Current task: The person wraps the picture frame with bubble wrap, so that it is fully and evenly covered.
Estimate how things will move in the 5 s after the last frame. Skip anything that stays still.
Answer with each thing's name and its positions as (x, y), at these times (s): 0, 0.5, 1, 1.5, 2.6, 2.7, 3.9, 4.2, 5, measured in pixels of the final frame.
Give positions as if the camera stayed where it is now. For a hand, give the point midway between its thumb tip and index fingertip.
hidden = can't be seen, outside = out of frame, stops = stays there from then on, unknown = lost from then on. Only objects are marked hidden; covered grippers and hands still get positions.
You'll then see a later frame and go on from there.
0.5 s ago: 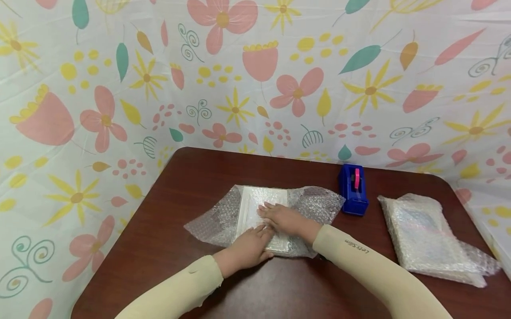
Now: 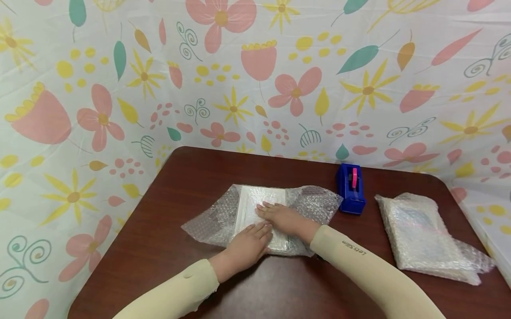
clear bubble wrap sheet: (262, 220) (262, 220) (262, 220) (260, 220) (261, 220) (261, 220) (261, 219) (260, 219) (251, 220)
right hand: (269, 215) (268, 215) (273, 206) (305, 192) (323, 195) (323, 195) (317, 186) (313, 185) (291, 189)

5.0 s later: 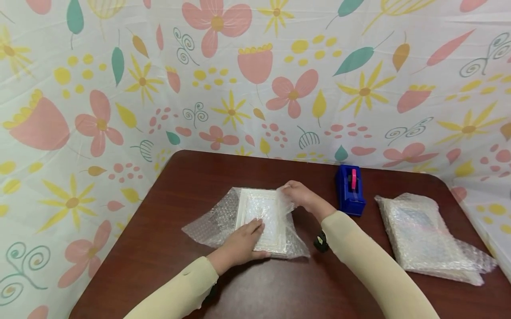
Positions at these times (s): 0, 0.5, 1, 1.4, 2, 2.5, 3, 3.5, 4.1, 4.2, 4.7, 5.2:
right hand: (290, 191) (286, 192) (283, 201) (279, 209) (274, 210) (273, 209) (277, 221) (287, 235) (275, 228) (273, 228) (269, 227) (275, 234)

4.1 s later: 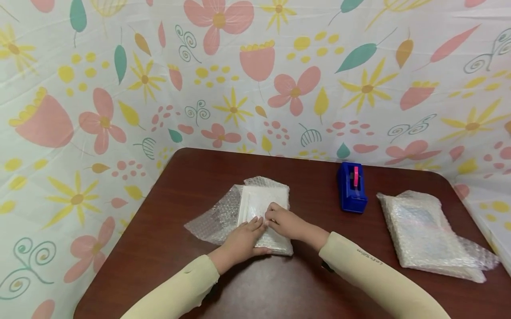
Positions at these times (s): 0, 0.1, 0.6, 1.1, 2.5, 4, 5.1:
left hand: (276, 237) (277, 237) (276, 237) (276, 236) (276, 236) (276, 239) (234, 248)
right hand: (277, 225) (275, 226) (271, 225) (277, 232) (276, 198) (274, 217) unknown

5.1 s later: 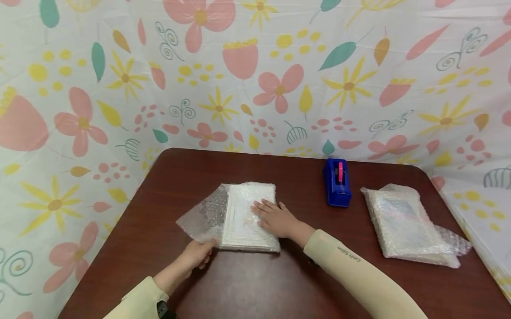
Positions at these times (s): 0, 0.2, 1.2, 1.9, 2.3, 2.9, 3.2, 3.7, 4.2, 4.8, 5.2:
clear bubble wrap sheet: (236, 216) (236, 216) (250, 217) stops
left hand: (222, 247) (221, 235) (253, 228) (259, 231) (263, 235) (271, 243) stops

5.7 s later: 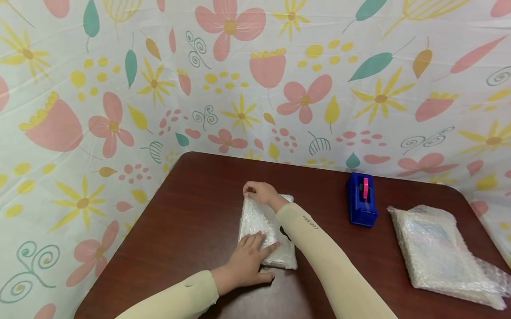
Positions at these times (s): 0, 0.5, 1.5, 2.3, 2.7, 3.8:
right hand: (252, 194) (256, 194) (261, 205) (265, 212) (269, 217) (359, 202)

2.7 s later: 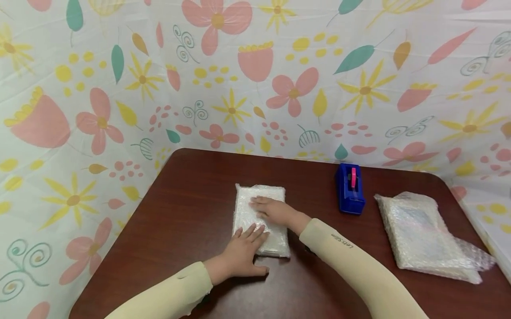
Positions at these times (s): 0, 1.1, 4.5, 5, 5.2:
right hand: (261, 210) (347, 192) (365, 193) (378, 204) (378, 207)

